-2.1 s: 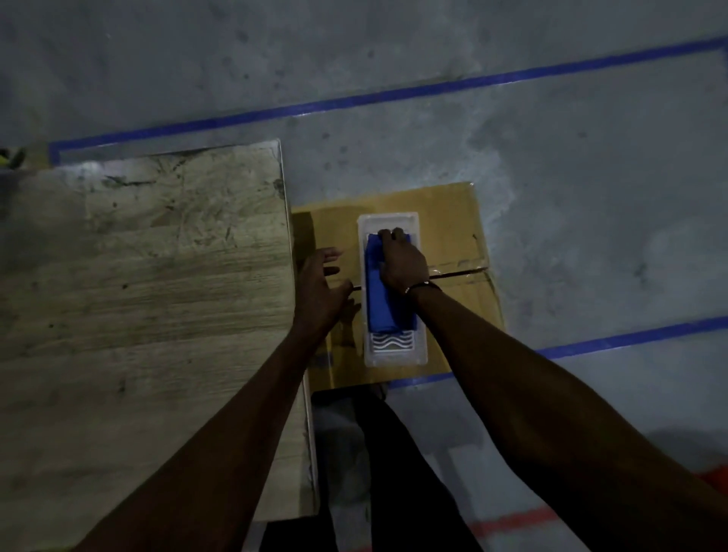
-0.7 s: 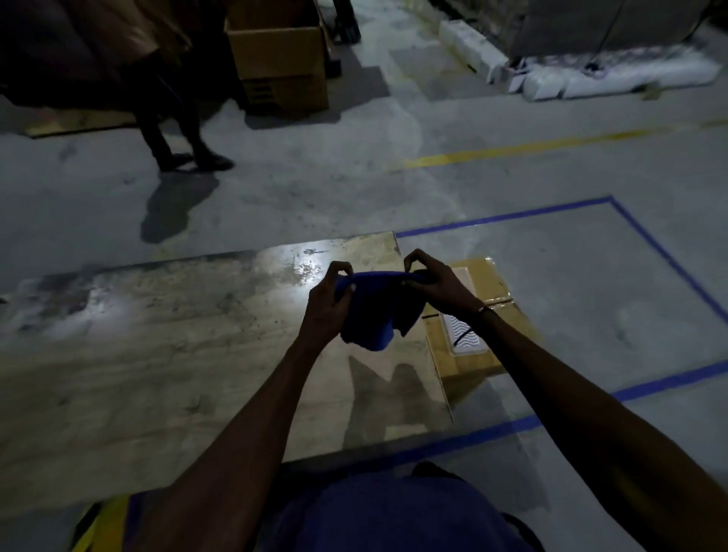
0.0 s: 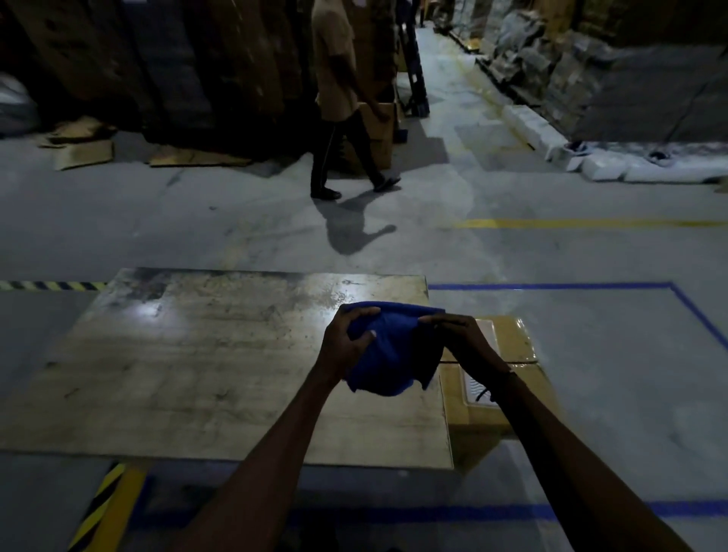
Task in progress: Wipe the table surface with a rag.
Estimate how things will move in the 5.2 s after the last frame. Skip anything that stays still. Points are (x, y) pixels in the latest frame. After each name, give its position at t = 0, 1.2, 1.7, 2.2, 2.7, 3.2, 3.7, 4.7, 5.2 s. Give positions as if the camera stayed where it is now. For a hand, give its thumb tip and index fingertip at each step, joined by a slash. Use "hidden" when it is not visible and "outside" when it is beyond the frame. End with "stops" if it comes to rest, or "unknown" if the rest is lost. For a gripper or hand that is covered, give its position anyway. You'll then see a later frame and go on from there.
blue folded rag: (392, 346) (356, 366) (383, 394) (391, 407) (397, 393) (410, 414) (406, 425) (399, 356) (400, 330)
left hand: (372, 334)/(378, 312) (337, 365)/(333, 321) (368, 396)/(357, 359) (346, 392)/(339, 373) (347, 395)/(341, 370) (347, 393)/(341, 370) (347, 395)/(342, 371) (346, 365)/(339, 343) (345, 339)/(339, 321)
right hand: (435, 326)/(422, 320) (384, 379)/(390, 333) (410, 413)/(414, 366) (401, 400)/(416, 379) (372, 382)/(389, 361) (385, 405)/(401, 382) (380, 415)/(396, 390) (376, 347)/(390, 327) (378, 323)/(391, 305)

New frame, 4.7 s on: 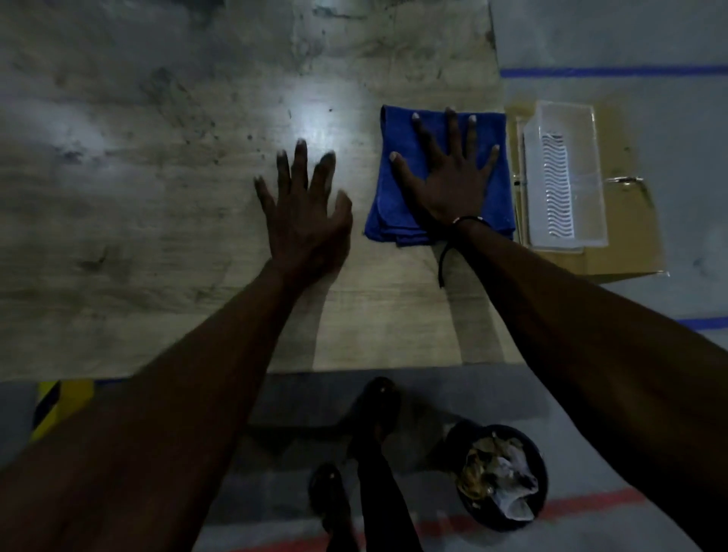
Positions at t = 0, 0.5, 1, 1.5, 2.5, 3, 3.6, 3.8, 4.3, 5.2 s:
blue folded rag: (441, 175) (443, 122) (438, 101) (442, 58) (450, 82) (458, 178) (455, 185) (444, 165) (424, 212) (299, 283)
left hand: (339, 195)/(321, 150) (333, 142)/(316, 102) (333, 143)/(314, 104) (334, 146)/(318, 98) (334, 143)/(318, 100) (334, 145)/(318, 104) (331, 142)/(316, 104) (332, 141)/(317, 103) (312, 170)/(303, 128) (208, 239)/(185, 189)
right hand: (397, 157)/(424, 114) (398, 105)/(424, 66) (396, 84)/(423, 50) (401, 39)/(427, 7) (408, 63)/(431, 29) (411, 167)/(436, 124) (409, 172)/(432, 134) (399, 146)/(427, 111) (378, 193)/(411, 154) (253, 265)/(282, 219)

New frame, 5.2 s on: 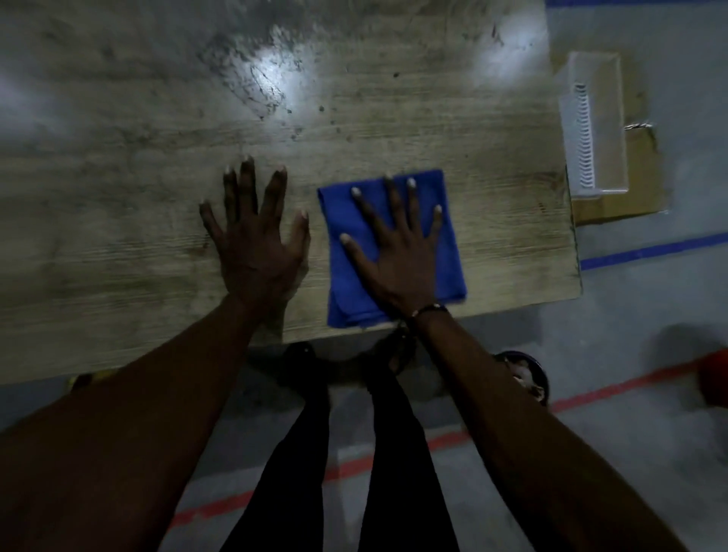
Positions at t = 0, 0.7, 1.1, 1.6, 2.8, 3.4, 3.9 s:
blue folded rag: (390, 249) (423, 149) (372, 98) (347, 16) (422, 110) (425, 157) (398, 194)
left hand: (298, 214)/(273, 167) (267, 67)/(241, 18) (265, 66)/(237, 13) (266, 67)/(236, 7) (263, 64)/(236, 10) (265, 65)/(236, 13) (266, 66)/(240, 16)
right hand: (347, 236)/(366, 190) (381, 134)/(404, 90) (329, 87)/(345, 39) outside (378, 105)/(396, 60) (380, 158)/(394, 109) (352, 194)/(366, 145)

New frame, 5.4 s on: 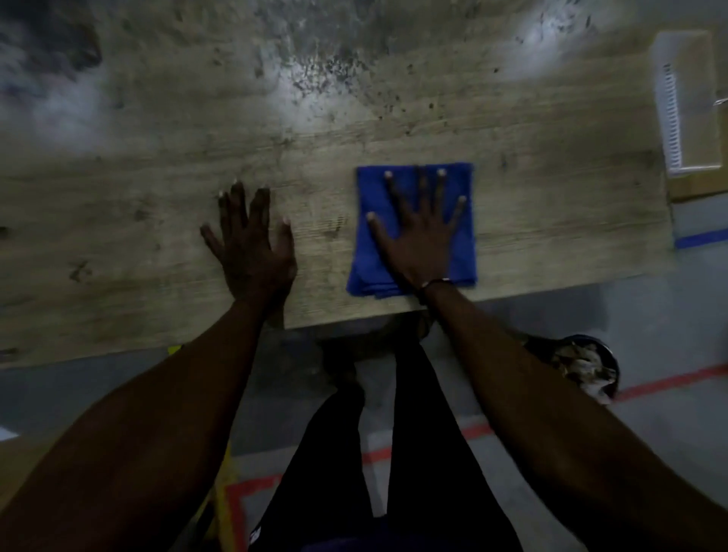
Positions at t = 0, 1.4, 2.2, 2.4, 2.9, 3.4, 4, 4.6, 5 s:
blue folded rag: (414, 230) (384, 199) (414, 28) (373, 54) (354, 14) outside (439, 15) (412, 41) (407, 64)
left hand: (281, 221)/(260, 190) (279, 99)/(261, 65) (279, 99)/(261, 60) (280, 100)/(260, 62) (281, 103)/(260, 57) (282, 103)/(260, 59) (281, 102)/(261, 60) stops
right hand: (373, 215)/(398, 174) (343, 190)/(363, 145) (374, 10)/outside (334, 41)/(354, 2) outside outside outside (372, 21)/outside (368, 51)/(391, 15)

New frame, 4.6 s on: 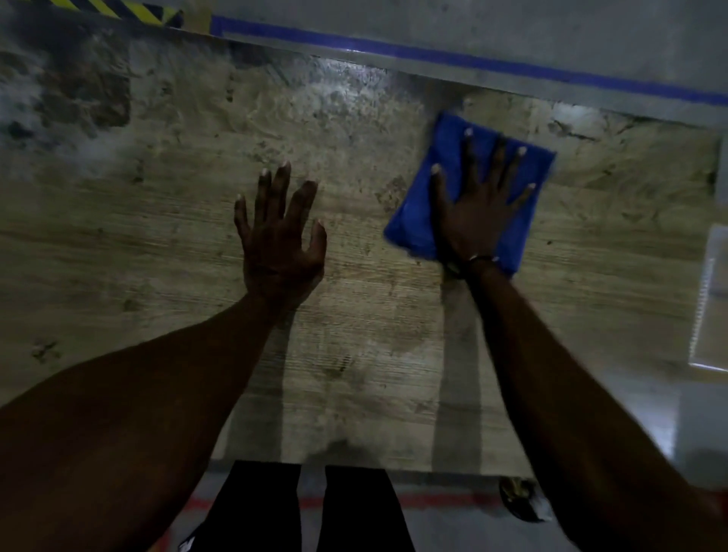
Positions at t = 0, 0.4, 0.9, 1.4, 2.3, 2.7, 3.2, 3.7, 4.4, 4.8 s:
blue folded rag: (473, 196) (461, 217) (425, 287) (368, 375) (393, 393) (236, 396) (221, 379) (299, 332) (241, 318) (339, 249)
left hand: (317, 222)/(307, 179) (317, 223)/(306, 179) (316, 220)/(307, 179) (306, 222)/(306, 180) (131, 344)/(106, 303) (127, 343)/(99, 300) (125, 343)/(97, 299) (128, 342)/(99, 298) (152, 225)/(133, 172) (157, 190)/(131, 138)
right hand: (438, 167)/(476, 136) (424, 195)/(458, 160) (387, 267)/(420, 229) (324, 361)/(352, 317) (363, 364)/(411, 338) (188, 386)/(218, 341) (173, 364)/(207, 321) (258, 308)/(308, 277) (200, 297)/(235, 255) (305, 217)/(354, 191)

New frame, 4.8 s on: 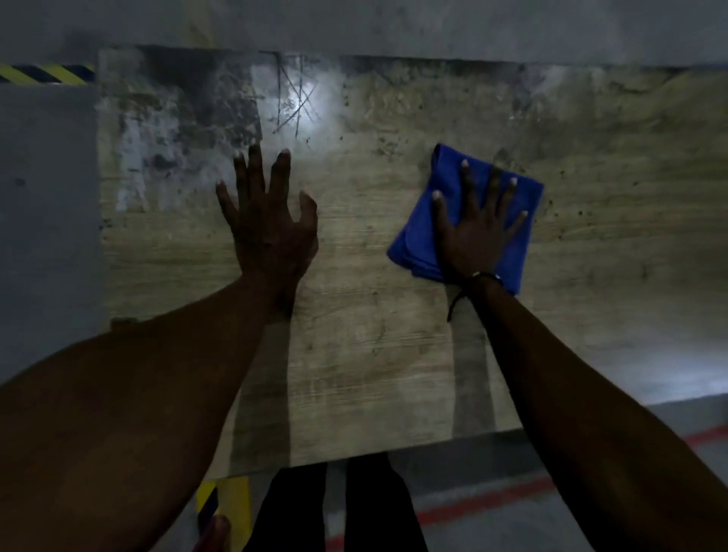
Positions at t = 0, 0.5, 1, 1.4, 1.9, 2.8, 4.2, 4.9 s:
blue folded rag: (470, 220) (469, 187) (420, 168) (363, 106) (473, 170) (462, 199) (455, 189) (419, 189)
right hand: (438, 196)/(473, 166) (432, 172)/(459, 134) (377, 160)/(394, 115) (320, 91)/(343, 50) (437, 151)/(468, 118) (418, 194)/(434, 150) (415, 172)/(443, 138) (379, 174)/(406, 134)

